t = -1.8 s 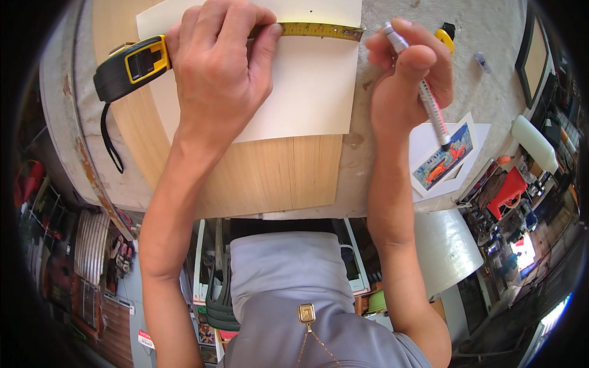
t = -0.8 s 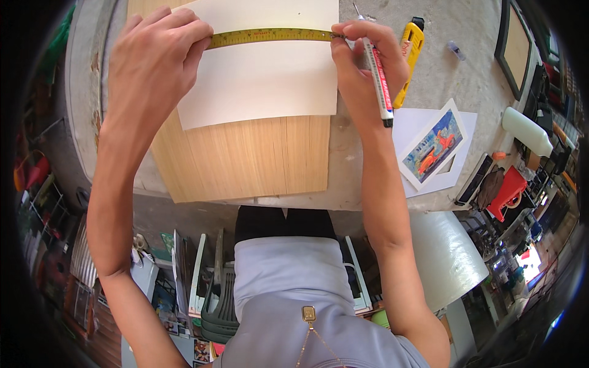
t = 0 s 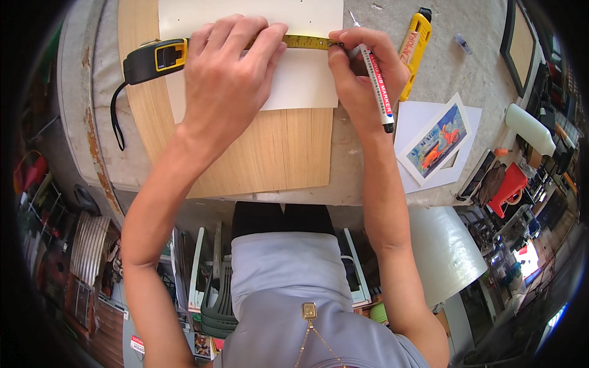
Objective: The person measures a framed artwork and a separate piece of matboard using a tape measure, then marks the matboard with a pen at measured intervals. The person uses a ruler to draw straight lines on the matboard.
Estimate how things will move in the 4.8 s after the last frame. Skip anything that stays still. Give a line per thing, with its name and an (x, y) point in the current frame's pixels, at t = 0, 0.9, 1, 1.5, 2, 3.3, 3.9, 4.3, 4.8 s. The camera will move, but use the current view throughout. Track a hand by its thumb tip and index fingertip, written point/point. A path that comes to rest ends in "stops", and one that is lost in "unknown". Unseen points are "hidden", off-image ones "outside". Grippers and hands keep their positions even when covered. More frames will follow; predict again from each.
yellow and black tape measure: (156, 61) (160, 65) (159, 64) (159, 64) (159, 64) (159, 67) (160, 71) (139, 80) (164, 171)
white marker pen: (377, 81) (383, 89) (382, 89) (381, 90) (380, 89) (379, 83) (356, 95) (370, 126) (361, 29)
white matboard sheet: (256, 39) (256, 39) (256, 39) (256, 39) (256, 39) (256, 39) (256, 39) (256, 39) (260, 55)
left hand: (270, 43)/(276, 31) (277, 45)/(283, 31) (276, 45)/(283, 31) (277, 44)/(283, 30) (276, 45)/(284, 31) (278, 39)/(278, 34) (191, 77)/(186, 44) (179, 66)/outside (195, 158)/(172, 109)
right hand: (338, 47)/(343, 38) (334, 56)/(357, 70) (333, 52)/(355, 70) (334, 53)/(356, 70) (333, 52)/(355, 69) (336, 45)/(351, 35) (316, 49)/(330, 43) (342, 79)/(361, 79) (341, 8)/(362, 2)

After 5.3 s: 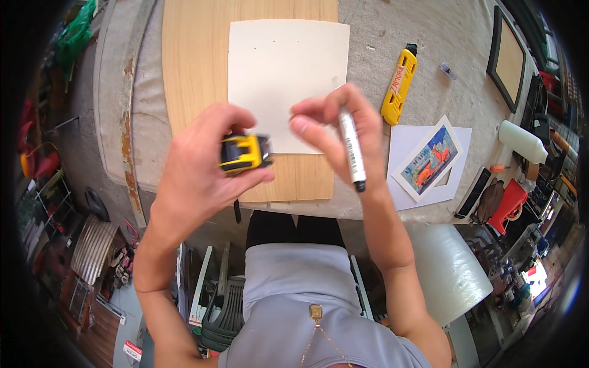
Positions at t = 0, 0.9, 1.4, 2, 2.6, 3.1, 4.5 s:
yellow and black tape measure: (243, 154) (230, 42) (220, 44) (221, 48) stops
white marker pen: (351, 145) (367, 78) (365, 77) (400, 80) (379, 83) stops
left hand: (264, 171)/(247, 126) (275, 45)/(271, 32) (271, 47)/(280, 37) (300, 55)/(308, 43) (301, 52)/(312, 41) stops
right hand: (299, 114)/(328, 112) (347, 47)/(368, 56) (341, 49)/(363, 58) (407, 51)/(380, 48) (335, 52)/(357, 66) (334, 54)/(356, 69) (340, 49)/(353, 63)

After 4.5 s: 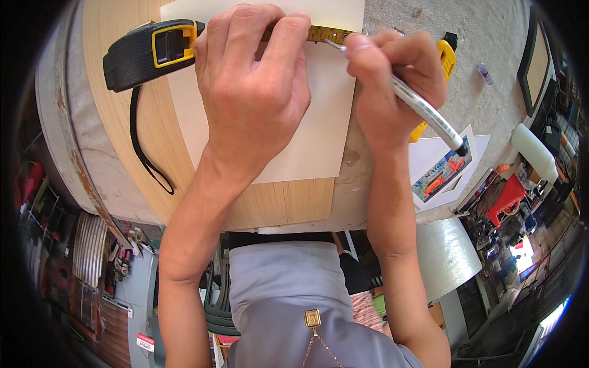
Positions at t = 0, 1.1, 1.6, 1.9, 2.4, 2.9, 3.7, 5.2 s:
yellow and black tape measure: (152, 53) (162, 52) (194, 136) (199, 135) (198, 135) (200, 134) (201, 135) (199, 130)
white marker pen: (409, 97) (396, 92) (386, 166) (384, 163) (407, 186) (383, 177) (375, 180) (384, 197)
left hand: (289, 35)/(308, 18) (211, 52)/(206, 23) (228, 118)/(232, 115) (225, 128)/(233, 124) (223, 128)/(229, 130) (228, 130)/(232, 128) (231, 123)/(231, 127) (226, 123)/(229, 123)
right hand: (356, 37)/(375, 60) (355, 39)/(363, 38) (348, 122)/(364, 127) (342, 119)/(360, 123) (398, 153)/(382, 127) (333, 136)/(359, 152) (325, 140)/(350, 155) (344, 163)/(365, 156)

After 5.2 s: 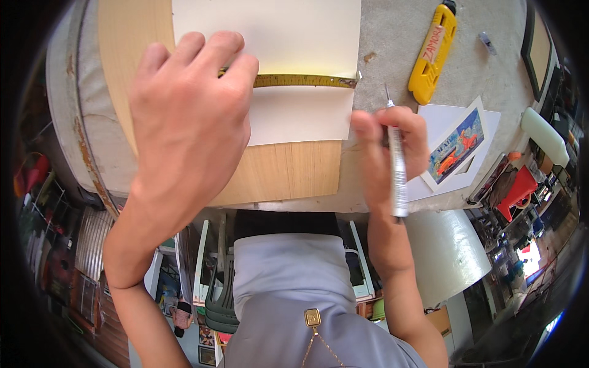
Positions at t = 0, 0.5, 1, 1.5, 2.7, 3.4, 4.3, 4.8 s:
yellow and black tape measure: (198, 83) (148, 44) (148, 170) (201, 6) (210, 4) stops
white marker pen: (396, 161) (389, 161) outside (418, 63) (416, 60) (412, 65) (410, 65) (417, 50)
white matboard sheet: (269, 48) (268, 48) (267, 39) (264, 28) stops
left hand: (226, 78)/(229, 75) (177, 16)/(172, 13) (171, 156)/(168, 146) outside outside outside outside outside
right hand: (350, 121)/(373, 117) (330, 115)/(373, 106) outside (378, 23)/(401, 9) (361, 8)/(388, 28) (349, 14)/(383, 40) (349, 12)/(376, 37) outside

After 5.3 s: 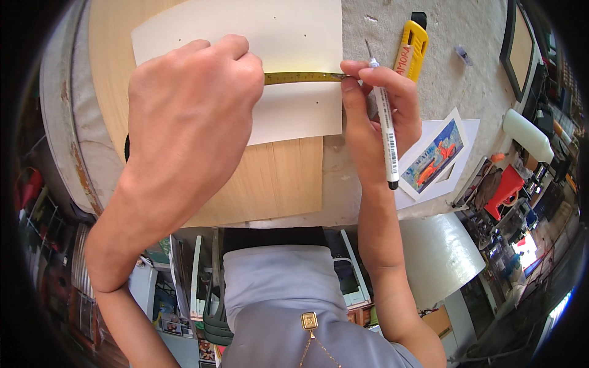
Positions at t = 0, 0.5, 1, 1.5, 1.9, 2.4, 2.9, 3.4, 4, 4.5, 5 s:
yellow and black tape measure: (202, 87) (200, 87) (197, 88) (197, 89) (198, 88) (198, 88) (317, 308) (459, 42) (465, 13) stops
white marker pen: (387, 124) (390, 130) (375, 139) (371, 138) (371, 138) (383, 133) (453, 269) (467, 58) (318, 42) (335, 110) (248, 212)
white matboard sheet: (248, 61) (248, 61) (248, 61) (248, 61) (248, 61) (248, 61) (293, 107) (218, 61) stops
long rusty metal ruler: (69, 74) (69, 74) (69, 74) (69, 74) (69, 74) (69, 74) (69, 74) (69, 74) (89, 53) (104, 115) (161, 108)
left hand: (223, 76)/(225, 72) (215, 80)/(222, 75) (214, 80)/(221, 74) (213, 79)/(223, 72) (214, 79)/(221, 73) (216, 80)/(224, 73) (476, 106)/outside (199, 159)/(159, 131) (131, 199)/(106, 187) (185, 228)/(162, 198) (184, 171)/(164, 125)
right hand: (344, 79)/(362, 70) (349, 81)/(367, 72) (326, 99)/(352, 116) (322, 96)/(350, 114) (323, 94)/(348, 113) (348, 100)/(357, 102) (438, 257)/(459, 234) (439, 35)/(461, 39) (298, 41)/(325, 21) (299, 95)/(330, 91) (221, 199)/(241, 195)

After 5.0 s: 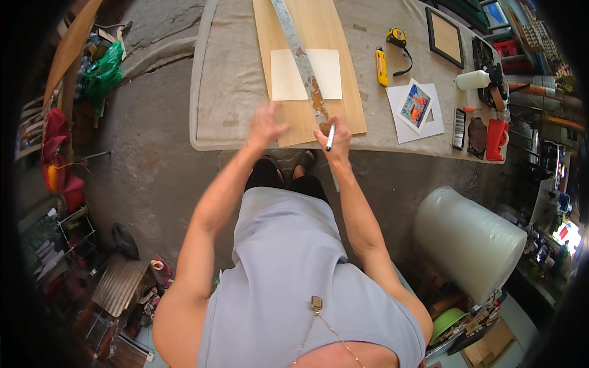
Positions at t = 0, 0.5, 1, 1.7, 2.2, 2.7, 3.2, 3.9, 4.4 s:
white marker pen: (331, 136) (315, 151) (291, 125) (301, 123) stops
long rusty metal ruler: (307, 74) (295, 60) (283, 68) (285, 74) (286, 77) stops
left hand: (290, 129)/(281, 105) (288, 101)/(275, 60) (292, 61)/(270, 42) (289, 58)/(269, 41) stops
right hand: (317, 130)/(329, 124) (305, 141)/(315, 136) (281, 118)/(291, 113) (289, 115)/(297, 111) stops

